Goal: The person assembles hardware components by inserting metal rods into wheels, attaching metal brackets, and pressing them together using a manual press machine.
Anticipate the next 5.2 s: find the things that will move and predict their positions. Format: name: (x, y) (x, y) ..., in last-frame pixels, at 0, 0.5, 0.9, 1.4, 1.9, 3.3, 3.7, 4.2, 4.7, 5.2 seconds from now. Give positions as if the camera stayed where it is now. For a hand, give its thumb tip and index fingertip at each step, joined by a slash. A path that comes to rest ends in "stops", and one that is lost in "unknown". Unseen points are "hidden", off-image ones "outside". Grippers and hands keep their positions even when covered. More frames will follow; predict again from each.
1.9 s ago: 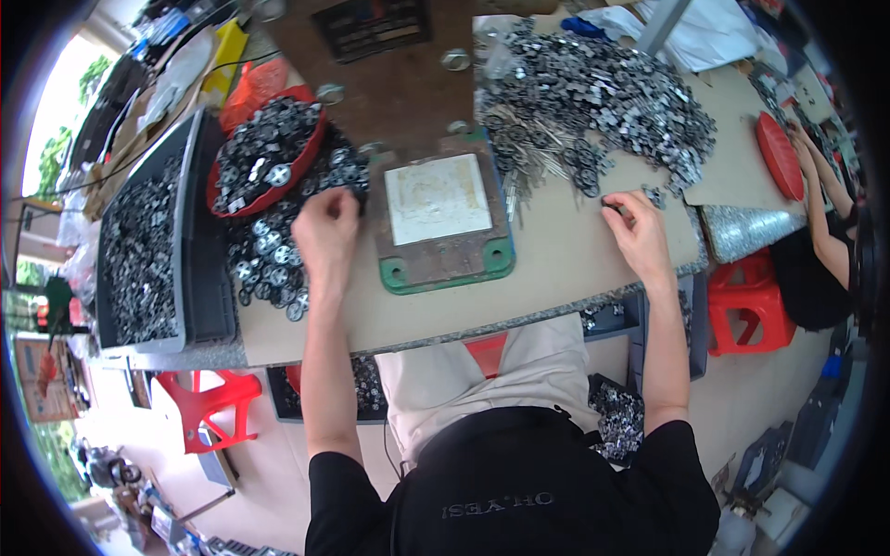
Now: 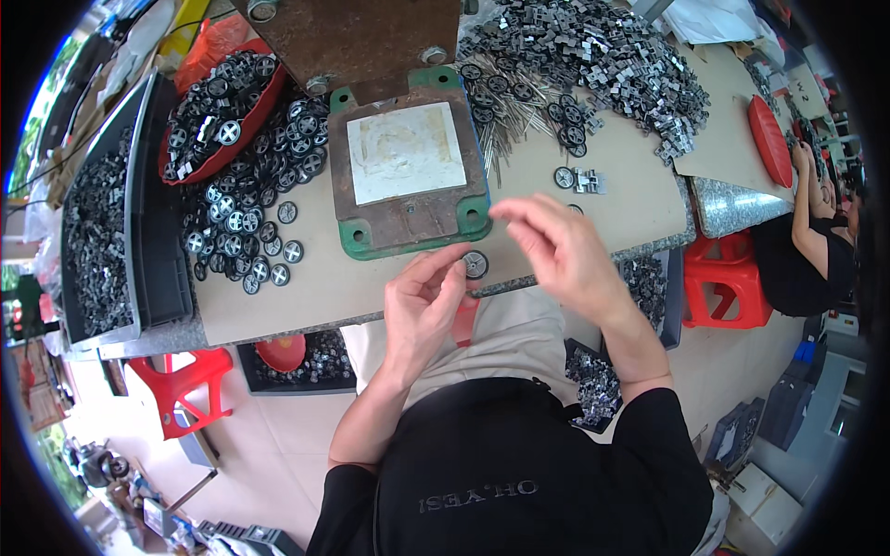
black spoked wheel: (474, 264) (465, 263) (476, 268) (477, 274) (482, 274) (470, 265) (468, 267) (469, 272) (474, 266) (483, 286)
thin metal rod: hidden (496, 253) (483, 264) (488, 270) (493, 272) (498, 254) (494, 259) (494, 261) (498, 258) (496, 267)
metal bracket: (590, 182) (590, 182) (590, 182) (590, 182) (590, 182) (538, 228) (535, 239) (527, 230) (531, 235) (519, 229)
left hand: (458, 264)/(465, 247) (443, 261)/(462, 237) (455, 269)/(472, 244) (477, 289)/(466, 258) (463, 279)/(471, 254) (473, 277)/(469, 246) (471, 279)/(466, 246) (472, 280)/(463, 249) (473, 277)/(466, 242) (485, 291)/(481, 262)
right hand: (523, 220)/(515, 207) (505, 250)/(503, 237) (504, 257)/(504, 244) (510, 269)/(517, 261) (511, 278)/(509, 256) (530, 252)/(526, 226) (522, 262)/(527, 233) (517, 263)/(520, 244) (512, 265)/(512, 244) (513, 256)/(508, 242)

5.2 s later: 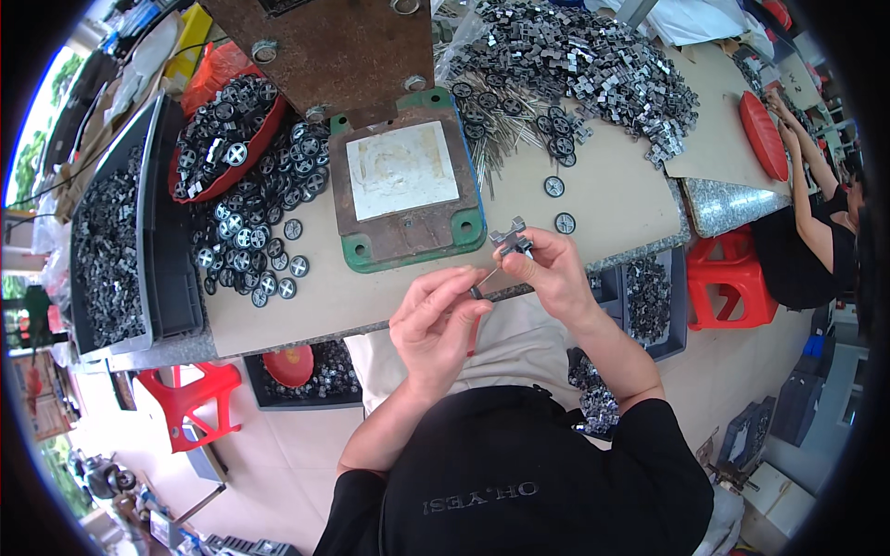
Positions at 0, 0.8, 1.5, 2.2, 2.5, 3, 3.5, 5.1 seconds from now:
black spoked wheel: (476, 293) (468, 268) (456, 300) (476, 304) (473, 302) (472, 301) (444, 248) (417, 157)
thin metal rod: (488, 275) (485, 262) (463, 283) (486, 274) (481, 273) (483, 273) hidden hidden
metal bracket: (509, 239) (485, 256) (455, 277) (474, 277) (470, 276) (471, 273) (434, 229) (400, 147)
black spoked wheel: (553, 186) (553, 186) (553, 185) (489, 256) (486, 259) (491, 261) (445, 220) (410, 133)
left hand: (479, 298)/(473, 270) (467, 278)/(461, 246) (446, 280)/(450, 259) (474, 282)/(477, 263) (471, 280)/(473, 259) (476, 282)/(474, 260) (440, 237)/(436, 212) (408, 151)/(397, 139)
right hand: (504, 264)/(500, 252) (478, 277)/(482, 259) (562, 188)/(565, 170) (503, 266)/(488, 244) (499, 269)/(486, 246) (494, 282)/(490, 253) (478, 238)/(480, 226) unknown

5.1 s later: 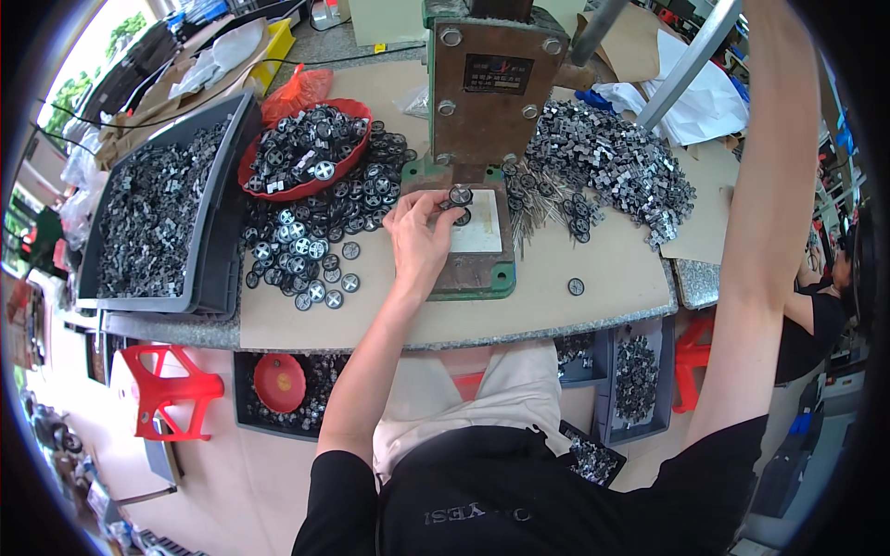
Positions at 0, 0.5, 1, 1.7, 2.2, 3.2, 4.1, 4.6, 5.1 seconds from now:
black spoked wheel: (462, 217) (453, 218) (278, 130) hidden hidden hidden hidden hidden hidden
metal bracket: (452, 206) (441, 209) (285, 120) hidden hidden hidden hidden hidden hidden
black spoked wheel: (460, 196) (452, 203) (292, 116) hidden hidden hidden hidden hidden hidden
black spoked wheel: (576, 286) (576, 286) (576, 286) (562, 283) (554, 273) stops
black spoked wheel: (350, 250) (350, 250) (350, 250) (337, 252) (385, 292) (395, 315) (470, 330) (479, 321) (485, 324)
thin metal rod: hidden hidden hidden hidden hidden hidden hidden (504, 287) (489, 319)
metal press lever: hidden (652, 111) (582, 26) hidden hidden hidden hidden hidden hidden
left hand: (456, 210)/(448, 199) (447, 216)/(432, 183) (293, 123)/(278, 114) (342, 256)/(332, 244) (382, 299)/(374, 262) (381, 316)/(395, 292) (455, 329)/(466, 314) (463, 321)/(474, 302) (470, 324)/(481, 307)

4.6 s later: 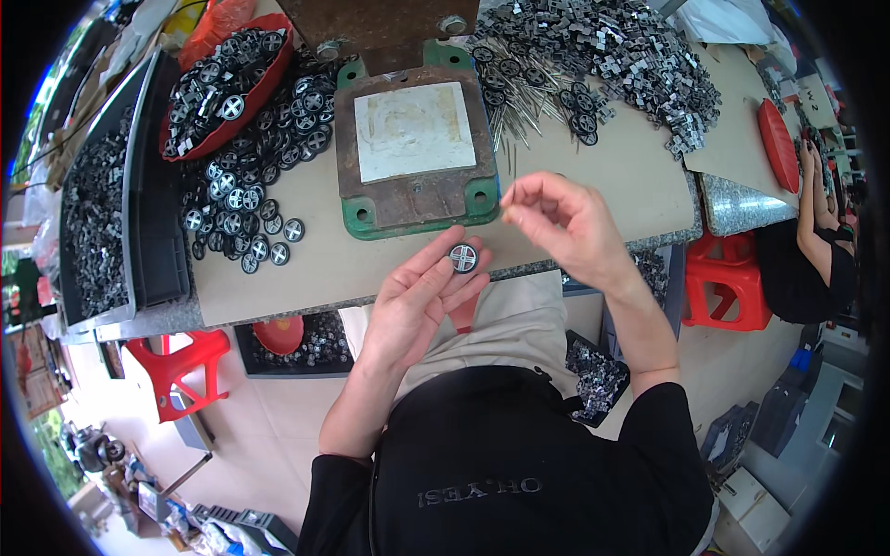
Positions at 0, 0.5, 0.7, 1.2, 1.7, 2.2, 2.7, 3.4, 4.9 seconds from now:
thin metal rod: (494, 210) (474, 257) (474, 257) (487, 258) (490, 253) (496, 252) (501, 238) (493, 244) (485, 252)
metal bracket: hidden hidden hidden hidden hidden (592, 102) (561, 198) (530, 223) (514, 230)
left hand: (442, 259)/(458, 229) (451, 263)/(467, 235) (456, 263)/(471, 235) (480, 276)/(477, 235) (462, 264)/(467, 228) (466, 262)/(475, 230) (474, 261)/(473, 225) (475, 268)/(466, 232) (468, 270)/(461, 238)
right hand: (517, 213)/(511, 198) (489, 255)/(487, 246) (491, 258)/(489, 249) (503, 263)/(506, 252) (614, 114)/(615, 102) (590, 109)/(607, 102) (553, 214)/(550, 195) (519, 240)/(518, 222) (504, 253)/(506, 233)

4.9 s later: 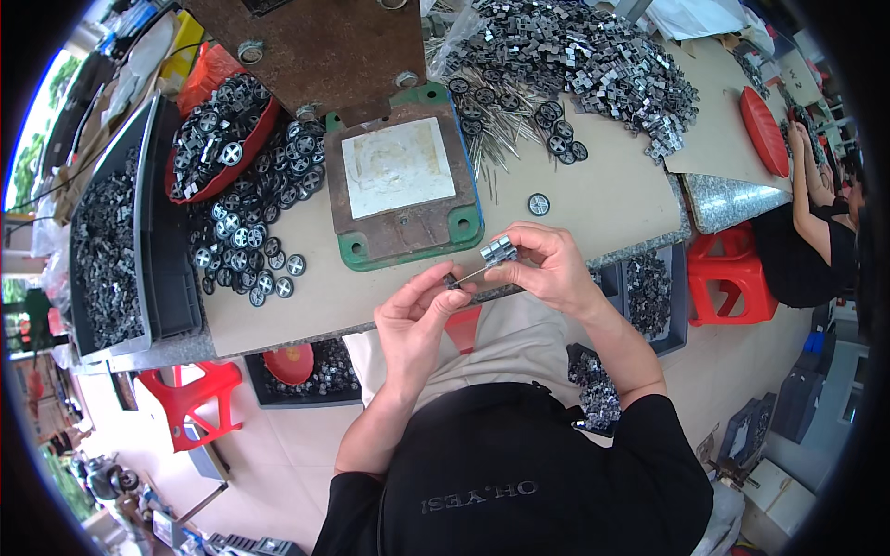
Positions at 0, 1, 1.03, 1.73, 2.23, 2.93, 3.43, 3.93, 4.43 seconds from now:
black spoked wheel: (538, 204) (538, 204) (538, 204) (539, 205) (524, 226) (503, 263) (499, 263) (503, 258) (389, 149)
black spoked wheel: (451, 281) (458, 280) (458, 280) (449, 288) (452, 288) (457, 288) (454, 288) (454, 283) (393, 168)
thin metal rod: (473, 274) (472, 279) (472, 279) (469, 277) (473, 269) (490, 271) (487, 272) (489, 264) hidden
metal bracket: (498, 252) (486, 262) (486, 262) (464, 282) (463, 277) (476, 281) (472, 281) (471, 272) (376, 161)
left hand: (457, 292)/(450, 263) (462, 291)/(453, 259) (462, 290)/(453, 258) (443, 282)/(456, 262) (442, 280)/(453, 259) (467, 298)/(461, 263) (466, 301)/(459, 265) (465, 295)/(453, 258) (388, 169)/(382, 156)
right hand: (490, 273)/(491, 255) (483, 279)/(475, 265) (481, 280)/(474, 266) (540, 214)/(542, 190) (544, 249)/(521, 219) (513, 273)/(489, 248) (509, 271)/(485, 251) (486, 273)/(484, 267) (473, 186)/(473, 159)

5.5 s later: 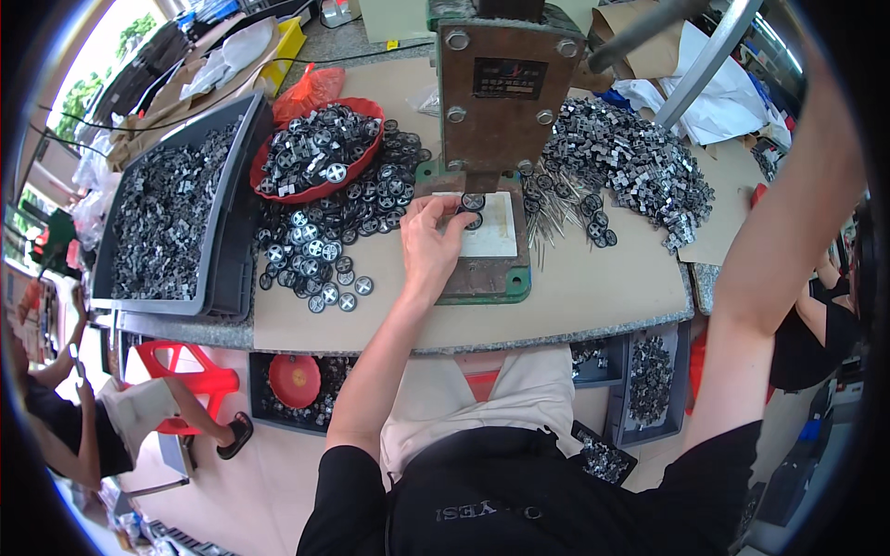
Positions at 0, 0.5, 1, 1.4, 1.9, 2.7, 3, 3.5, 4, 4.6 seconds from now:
black spoked wheel: (473, 202) (473, 202) (280, 119) hidden hidden hidden hidden hidden hidden hidden
black spoked wheel: (471, 220) (471, 221) (277, 137) hidden hidden hidden hidden hidden hidden hidden
metal bracket: (462, 210) (461, 211) (276, 129) hidden hidden hidden hidden hidden hidden hidden
black spoked wheel: (363, 285) (363, 285) (363, 285) (365, 286) (363, 277) (469, 328) (496, 332) (507, 331) stops
thin metal rod: hidden hidden hidden hidden hidden hidden (559, 254) (513, 327) stops
left hand: (465, 217)/(456, 204) (461, 219)/(450, 204) (287, 129)/(272, 128) (361, 293)/(361, 271) (366, 285)/(365, 266) (456, 332)/(461, 312) (485, 335)/(493, 312) (493, 333)/(504, 311) (497, 334)/(508, 311) (507, 348)/(505, 321)

